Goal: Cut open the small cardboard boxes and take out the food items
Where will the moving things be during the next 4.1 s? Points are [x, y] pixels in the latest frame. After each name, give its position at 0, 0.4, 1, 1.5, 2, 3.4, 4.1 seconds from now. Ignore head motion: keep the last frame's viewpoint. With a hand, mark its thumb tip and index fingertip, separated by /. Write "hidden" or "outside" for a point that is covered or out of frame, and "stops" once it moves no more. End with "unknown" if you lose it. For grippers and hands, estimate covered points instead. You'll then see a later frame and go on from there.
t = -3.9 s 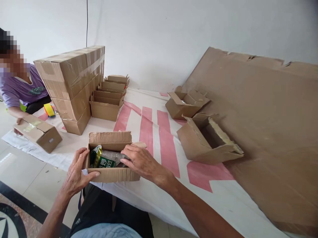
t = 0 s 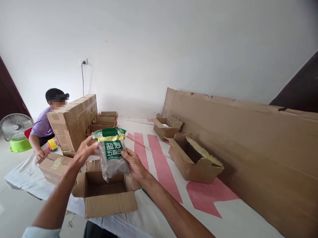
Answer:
green and clear snack bag: [112, 153] [112, 148] [113, 148] [111, 148] [111, 149] [107, 139] [108, 132]
right hand: [120, 152]/[117, 149] [117, 156]/[115, 149] [116, 156]/[115, 148] [115, 156]/[115, 149] [115, 156]/[115, 149] [113, 152]/[113, 144] [113, 146]/[114, 137]

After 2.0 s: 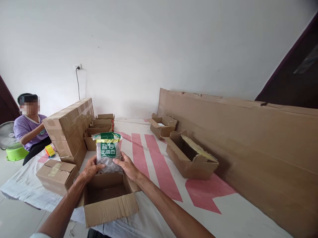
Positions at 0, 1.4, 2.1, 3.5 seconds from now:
green and clear snack bag: [108, 152] [104, 143] [105, 135] [104, 150]
left hand: [107, 166]/[106, 158] [103, 157]/[101, 148] [105, 146]/[103, 139] [95, 152]/[98, 148]
right hand: [113, 159]/[112, 152] [111, 155]/[110, 147] [111, 149]/[111, 140] [127, 181]/[124, 182]

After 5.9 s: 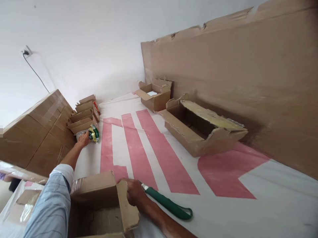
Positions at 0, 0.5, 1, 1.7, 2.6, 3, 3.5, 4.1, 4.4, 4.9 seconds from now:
small cardboard box with creased flaps: [98, 210] [98, 210] [94, 221] [84, 145] [82, 141] [83, 137] [83, 137] [83, 147] stops
green and clear snack bag: [89, 135] [99, 133] [99, 133] [99, 133] [99, 133] [99, 133] [99, 133] [99, 133] hidden hidden
green utility knife: [166, 203] [166, 203] [166, 203] [166, 203] [166, 203] [166, 203] [166, 203] [166, 203] [148, 187] [159, 197]
left hand: [93, 138]/[91, 135] [85, 187]/[85, 185] outside [77, 156]/[81, 152] [95, 154]/[93, 154] [94, 149]/[92, 149] [94, 147]/[92, 147] [103, 179]/[104, 173] [109, 203]/[109, 191] [91, 222]/[94, 215]
right hand: [123, 186]/[121, 191] [120, 187]/[122, 195] [123, 188]/[122, 194] [119, 183]/[118, 188] [119, 182]/[122, 190] [119, 182]/[121, 190] [120, 182]/[120, 189] [121, 184]/[121, 189] [147, 189]/[147, 185] [157, 206]/[161, 204]

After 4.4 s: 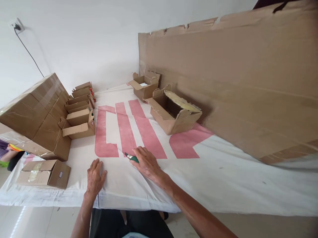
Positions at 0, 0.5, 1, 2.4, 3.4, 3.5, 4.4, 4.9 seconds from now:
green utility knife: [133, 158] [140, 164] [140, 165] [139, 165] [140, 174] [140, 174] [146, 169] [123, 172]
small cardboard box with tape patch: [45, 175] [45, 175] [45, 175] [90, 185] [93, 188] [90, 189] [92, 197] [89, 193]
left hand: [103, 171]/[103, 163] [89, 180]/[91, 176] [25, 180]/[21, 182] [67, 183]/[73, 180] [74, 193]/[75, 188] [75, 192]/[75, 189] [81, 195]/[81, 192] [77, 192]/[79, 189]
right hand: [132, 158]/[132, 155] [138, 167]/[142, 166] [139, 169]/[142, 167] [138, 166]/[141, 162] [125, 176]/[118, 169] [129, 174]/[126, 167] [146, 169]/[149, 172] [124, 172]/[127, 174]

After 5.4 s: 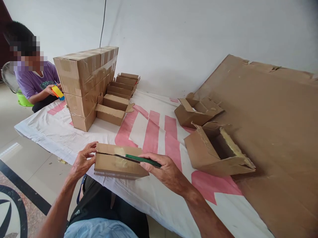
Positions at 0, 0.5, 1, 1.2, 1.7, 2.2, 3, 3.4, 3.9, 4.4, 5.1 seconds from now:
green utility knife: [141, 160] [134, 154] [129, 149] [128, 147] [173, 148] [158, 167] [180, 164] stops
small cardboard box with tape patch: [121, 162] [119, 161] [119, 161] [120, 159] [121, 159] [123, 158] [126, 159] [126, 160] [128, 158] [127, 159] [126, 163]
left hand: [101, 156]/[102, 154] [101, 156]/[102, 154] [101, 155]/[100, 154] [100, 153]/[100, 153] [100, 153]/[101, 151] [100, 153]/[102, 147] [107, 168]/[103, 137] [109, 164]/[104, 136] [94, 151]/[100, 140] [105, 163]/[101, 144] [110, 171]/[107, 139]
right hand: [141, 162]/[136, 161] [134, 155]/[127, 155] [133, 149]/[136, 156] [129, 147]/[138, 154] [172, 150]/[164, 149] [158, 171]/[158, 166] [150, 182]/[143, 171] [137, 167]/[143, 154] [155, 161]/[153, 149] [154, 161]/[148, 148] [148, 165]/[142, 160]

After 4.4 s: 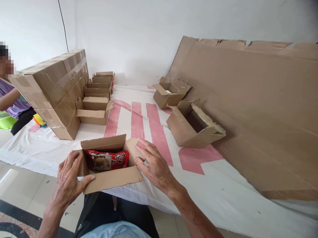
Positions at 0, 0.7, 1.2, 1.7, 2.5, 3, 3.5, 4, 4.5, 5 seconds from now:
small cardboard box with tape patch: [108, 165] [109, 169] [114, 174] [117, 177] [115, 176] [115, 173] [119, 186] stops
red snack packet: [108, 160] [108, 160] [111, 168] [110, 170] [110, 169] [111, 164] [115, 157] [98, 138] [100, 130] [100, 125]
left hand: [93, 173]/[86, 154] [99, 179]/[90, 147] [105, 184]/[92, 150] [108, 186]/[94, 154] [104, 179]/[95, 152] [104, 176]/[92, 148] [103, 163]/[103, 153] [95, 148]/[95, 139] [92, 137]/[98, 138] [89, 118]/[93, 123]
right hand: [139, 156]/[131, 145] [134, 162]/[129, 158] [127, 164]/[123, 161] [127, 162]/[124, 163] [124, 165]/[126, 167] [122, 153]/[120, 159] [111, 140]/[111, 146] [113, 127]/[109, 122] [111, 124]/[104, 126] [108, 122]/[102, 119]

